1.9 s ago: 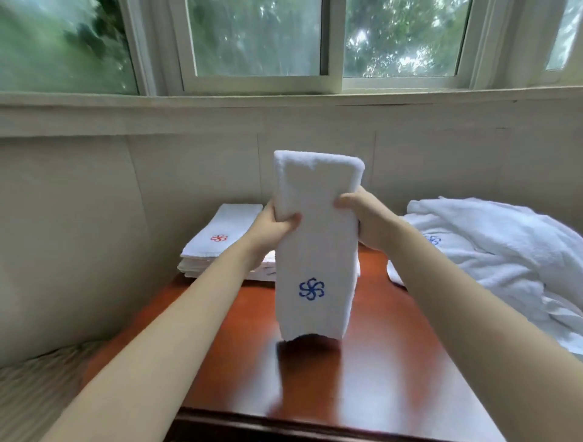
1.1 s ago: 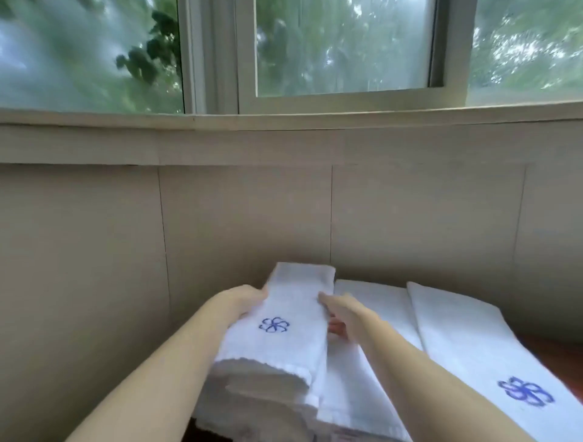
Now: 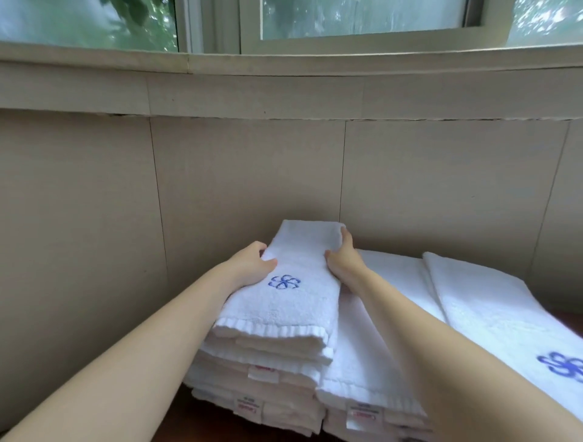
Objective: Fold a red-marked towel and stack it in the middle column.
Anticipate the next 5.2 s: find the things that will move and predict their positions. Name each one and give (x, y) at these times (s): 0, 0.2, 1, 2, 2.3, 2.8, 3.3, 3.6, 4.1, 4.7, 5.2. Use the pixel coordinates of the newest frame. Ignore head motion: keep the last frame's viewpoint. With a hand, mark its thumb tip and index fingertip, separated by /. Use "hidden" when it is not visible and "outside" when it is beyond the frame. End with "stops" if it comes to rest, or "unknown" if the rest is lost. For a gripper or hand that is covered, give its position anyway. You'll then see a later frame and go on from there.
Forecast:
left hand: (276, 257)/(266, 248) (272, 273)/(245, 279) outside/(443, 374) unknown
right hand: (328, 250)/(340, 228) (316, 267)/(318, 273) unknown

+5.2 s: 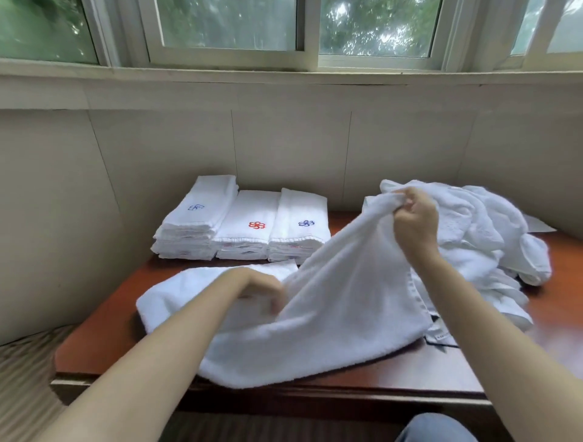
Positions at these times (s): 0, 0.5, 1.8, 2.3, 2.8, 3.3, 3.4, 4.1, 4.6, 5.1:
white towel with red flower: (305, 319) (284, 348) (285, 259) (293, 247) (286, 162) (287, 269) (287, 331) (289, 323) (296, 340) (285, 345)
left hand: (275, 312)/(276, 314) (251, 301)/(215, 307) (155, 165)/(135, 165) (130, 146)/(115, 140) (113, 50)/(119, 36) (116, 251)/(103, 259) (141, 283)/(134, 285) (245, 293)/(245, 285) (228, 290)/(238, 273) (196, 286)/(199, 279)
right hand: (404, 206)/(386, 196) (380, 268)/(378, 255) (375, 170)/(391, 170) (408, 169)/(419, 168) (436, 76)/(451, 85) (423, 278)/(421, 274) (397, 306)/(400, 311) (325, 292)/(331, 294) (342, 291)/(340, 284) (351, 290)/(352, 293)

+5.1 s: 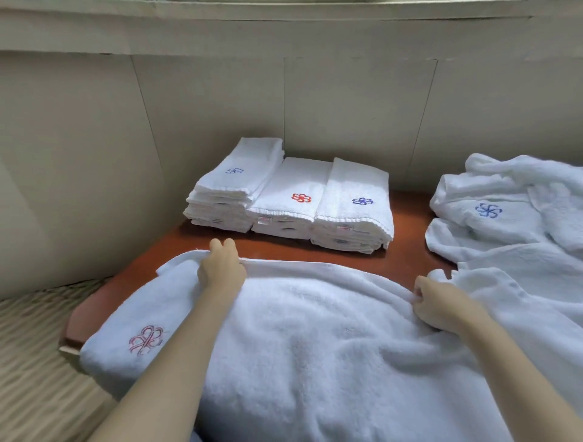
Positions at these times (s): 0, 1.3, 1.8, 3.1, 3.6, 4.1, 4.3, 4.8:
white towel with red flower: (323, 351) (299, 328) (305, 322) (335, 351) (330, 350) (325, 350) (323, 347) (337, 338)
left hand: (225, 262)/(228, 255) (183, 263)/(194, 256) (194, 267)/(195, 240) (314, 285)/(302, 267) (346, 278)/(341, 262) (307, 274)/(300, 259) (317, 275)/(321, 261) (331, 263)/(347, 259)
right hand: (417, 295)/(418, 299) (384, 266)/(376, 256) (417, 264)/(406, 259) (491, 320)/(471, 302) (531, 315)/(518, 301) (530, 324)/(532, 316) (575, 322)/(578, 316) outside

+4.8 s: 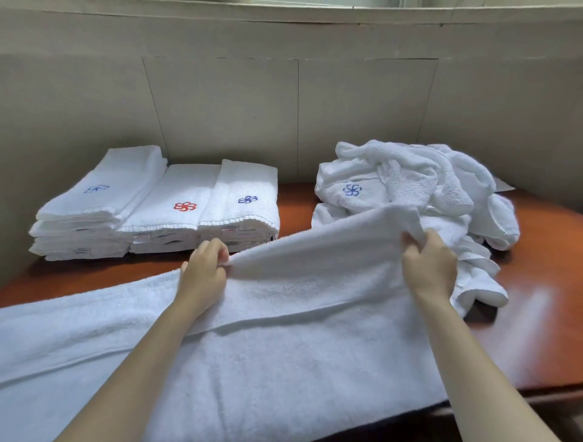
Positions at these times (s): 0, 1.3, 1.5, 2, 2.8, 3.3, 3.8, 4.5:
white towel with red flower: (228, 342) (231, 344) (221, 348) (214, 351) (220, 337) (221, 342) (200, 354) (174, 323)
left hand: (215, 268)/(227, 261) outside outside outside outside outside (68, 382)/(84, 342) (87, 384)/(102, 334)
right hand: (411, 236)/(417, 245) (169, 342)/(165, 325) (174, 339)/(175, 339) (180, 328)/(185, 339) (186, 317)/(190, 322) (184, 322)/(189, 322) outside/(118, 393) (138, 337)/(156, 299)

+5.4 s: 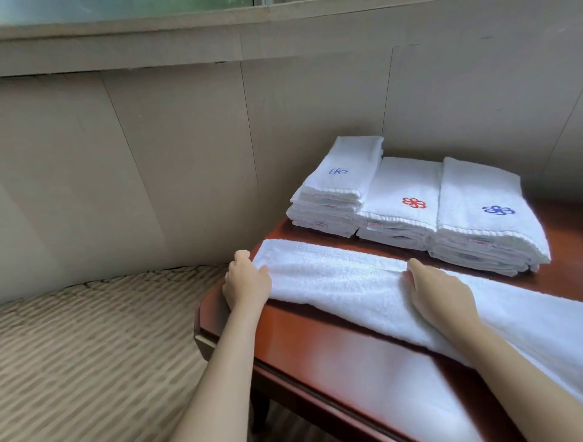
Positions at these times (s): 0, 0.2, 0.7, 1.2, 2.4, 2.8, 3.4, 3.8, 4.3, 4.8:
white towel with red flower: (437, 314) (436, 303) (469, 317) (472, 323) (448, 314) (465, 322) (468, 328) (483, 333) (496, 336) (500, 339)
left hand: (258, 265)/(243, 250) (245, 259)/(239, 247) (280, 259)/(280, 251) (458, 290)/(467, 284) (472, 275)/(463, 280) (478, 288)/(470, 293) (428, 269)/(433, 279) (429, 270)/(427, 276) (303, 262)/(291, 250) (262, 265)/(235, 267)
right hand: (411, 270)/(421, 282) (413, 253)/(420, 258) (420, 278)/(417, 272) outside outside outside outside (563, 325)/(560, 305) (489, 320)/(491, 296) (463, 316)/(454, 293)

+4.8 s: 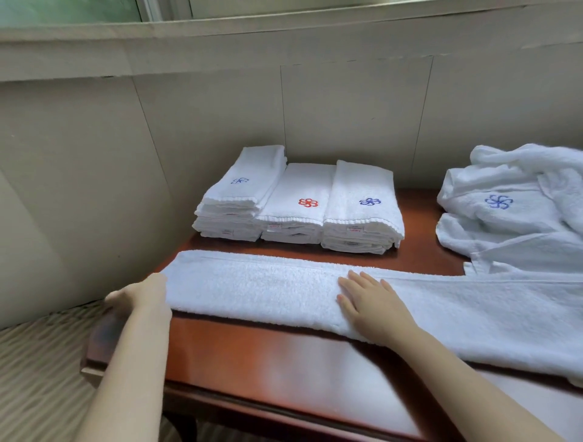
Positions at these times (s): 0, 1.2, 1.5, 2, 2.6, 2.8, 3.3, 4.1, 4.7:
white towel with red flower: (364, 305) (404, 297) (392, 301) (350, 296) (372, 306) (379, 305) (351, 298) (352, 331) (360, 352)
left hand: (163, 281)/(134, 288) (325, 259)/(321, 282) (352, 290)/(322, 265) (275, 279)/(244, 262) (299, 287)/(285, 283) (309, 289)/(292, 284) (274, 262)/(249, 246) (276, 268)/(247, 255) (325, 282)/(323, 277)
right hand: (339, 292)/(336, 275) (468, 275)/(465, 277) (471, 302)/(464, 300) (432, 273)/(431, 270) (493, 306)/(497, 317) (502, 307)/(498, 307) (461, 299)/(470, 267) (421, 336)/(437, 338) (383, 301)/(393, 285)

